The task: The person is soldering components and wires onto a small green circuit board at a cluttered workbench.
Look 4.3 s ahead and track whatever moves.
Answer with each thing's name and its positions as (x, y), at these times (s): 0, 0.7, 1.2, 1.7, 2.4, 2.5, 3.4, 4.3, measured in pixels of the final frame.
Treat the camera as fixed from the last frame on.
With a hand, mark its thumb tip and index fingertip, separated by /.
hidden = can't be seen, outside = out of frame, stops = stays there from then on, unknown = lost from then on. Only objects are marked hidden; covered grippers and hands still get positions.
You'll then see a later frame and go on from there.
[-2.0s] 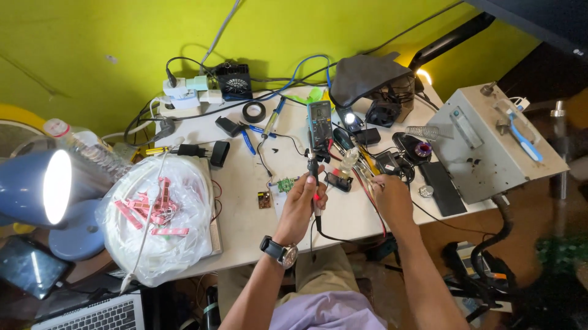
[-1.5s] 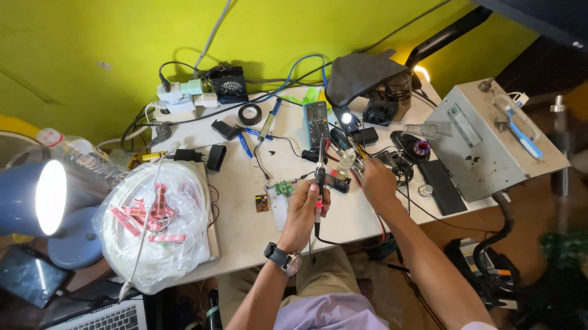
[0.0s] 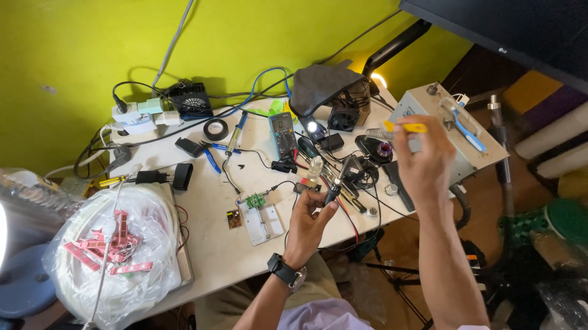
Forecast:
soldering iron with white and black handle: (334, 191) (338, 193) (330, 191) (334, 193) (318, 191) (313, 189) (309, 186) (430, 163)
small yellow brush: (406, 126) (403, 136) (384, 156) (405, 128) (375, 146) (359, 158) (355, 153) (355, 153)
left hand: (335, 202)/(328, 199) (344, 206)/(331, 200) (316, 194)/(336, 190) (317, 197)/(339, 202) (306, 194)/(325, 196) (303, 193)/(323, 192) (315, 193)/(320, 184) (371, 162)/(378, 160)
right hand: (401, 125)/(401, 125) (399, 134)/(395, 132) (385, 157)/(399, 148) (403, 126)/(411, 125) (380, 142)/(380, 140) (361, 155)/(360, 153) (329, 230)/(319, 219) (445, 190)/(440, 180)

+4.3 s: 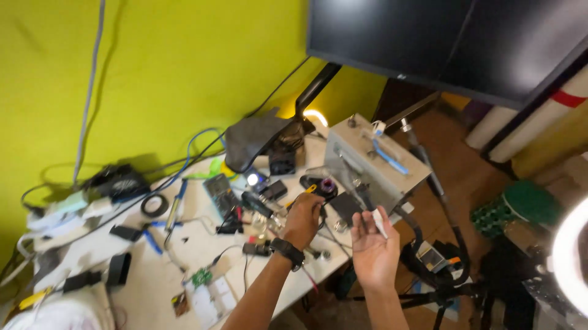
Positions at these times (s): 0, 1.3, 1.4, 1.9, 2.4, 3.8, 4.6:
soldering iron with white and black handle: (366, 197) (382, 193) (369, 190) (231, 230) (195, 252) (240, 293) (273, 270)
purple solder wire spool: (327, 185) (340, 197) (322, 205) (183, 291) (166, 318) (169, 310) (198, 312)
left hand: (316, 205)/(323, 201) (347, 199)/(344, 190) (331, 207)/(326, 195) (204, 285)/(194, 275) (184, 311)/(186, 295) (179, 296)/(182, 289) (209, 295)/(212, 290)
right hand: (386, 221)/(380, 212) (417, 217)/(399, 203) (400, 225)/(382, 202) (212, 274)/(223, 260) (196, 292)/(193, 292) (247, 296)/(243, 287) (287, 281)/(279, 265)

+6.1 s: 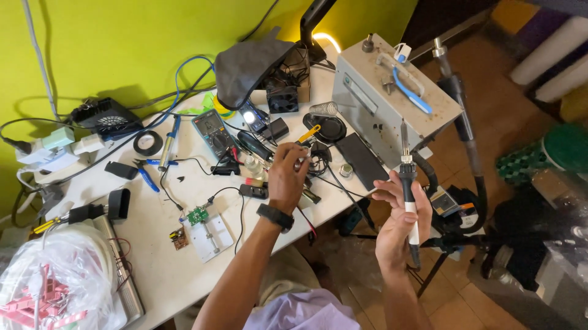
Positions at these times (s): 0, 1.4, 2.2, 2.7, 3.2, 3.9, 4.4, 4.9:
soldering iron with white and black handle: (407, 183) (351, 183) (230, 230) (225, 240) stops
purple solder wire spool: (299, 164) (240, 140) (166, 231) hidden hidden (175, 229) stops
left hand: (311, 158)/(306, 156) (265, 134)/(262, 137) (175, 223)/(171, 218) (177, 228)/(180, 224) (179, 228)/(184, 224) (187, 227)/(190, 223) stops
right hand: (416, 218)/(419, 181) (356, 214)/(360, 186) (237, 235)/(231, 222) (231, 249)/(228, 237) (234, 249)/(235, 238) (234, 247)/(233, 237) stops

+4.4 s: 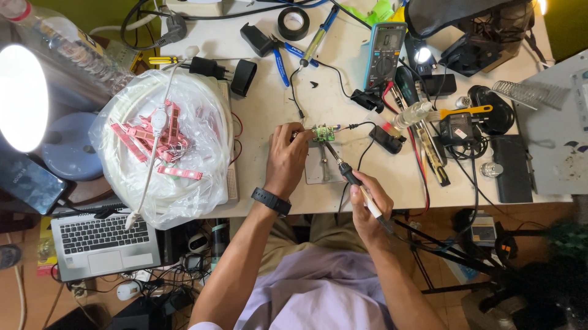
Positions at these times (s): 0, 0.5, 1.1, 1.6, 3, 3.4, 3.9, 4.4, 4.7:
purple solder wire spool: (294, 136) (296, 135) hidden hidden hidden hidden hidden (306, 146) (273, 138)
left hand: (306, 140)/(313, 139) (307, 142)/(314, 139) (310, 143)/(317, 139) (307, 140)/(315, 136) (310, 142)/(314, 135) (312, 143)/(315, 136) (314, 143)/(317, 136) (313, 140)/(317, 135) (279, 130)/(280, 125)

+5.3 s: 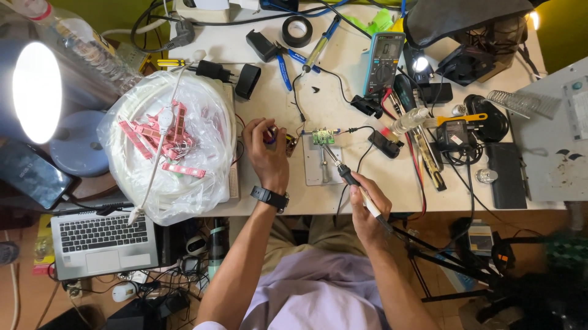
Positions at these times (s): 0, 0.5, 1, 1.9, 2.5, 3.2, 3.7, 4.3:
soldering iron with white and black handle: (348, 176) (359, 173) (364, 174) (406, 179) (382, 179) (349, 160) stops
blue and silver desoldering pump: (321, 45) (321, 45) (321, 45) (334, 34) (265, 89) (254, 118) (232, 96) (237, 111)
left hand: (280, 128)/(272, 121) (283, 114)/(279, 107) (282, 87)/(284, 66) (303, 55)/(319, 26) (254, 71)/(277, 77) (242, 91)/(270, 109) (239, 86)/(255, 88) (237, 89)/(255, 106)
right hand: (354, 186)/(350, 174) (368, 183)/(364, 171) (376, 185)/(368, 173) (425, 189)/(409, 177) (400, 194)/(388, 177) (363, 172)/(355, 154) stops

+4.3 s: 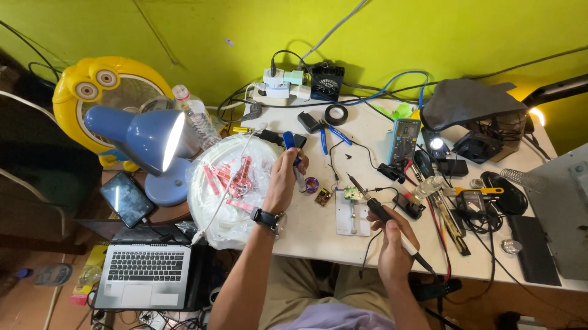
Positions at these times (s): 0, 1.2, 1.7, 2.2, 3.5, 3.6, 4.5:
soldering iron with white and black handle: (379, 210) (389, 219) (388, 219) (389, 219) (379, 226) stops
blue and silver desoldering pump: (295, 160) (299, 168) (302, 166) (298, 169) (331, 164) (332, 164) (339, 168)
left hand: (294, 148)/(304, 161) (299, 156)/(307, 168) (306, 159)/(309, 168) (294, 150)/(303, 170) (328, 157)/(338, 160) (331, 159)/(340, 161) (334, 164)/(345, 167)
right hand: (391, 222)/(383, 208) (401, 231)/(393, 218) (400, 230)/(393, 217) (401, 230)/(394, 217) (385, 234)/(384, 225) stops

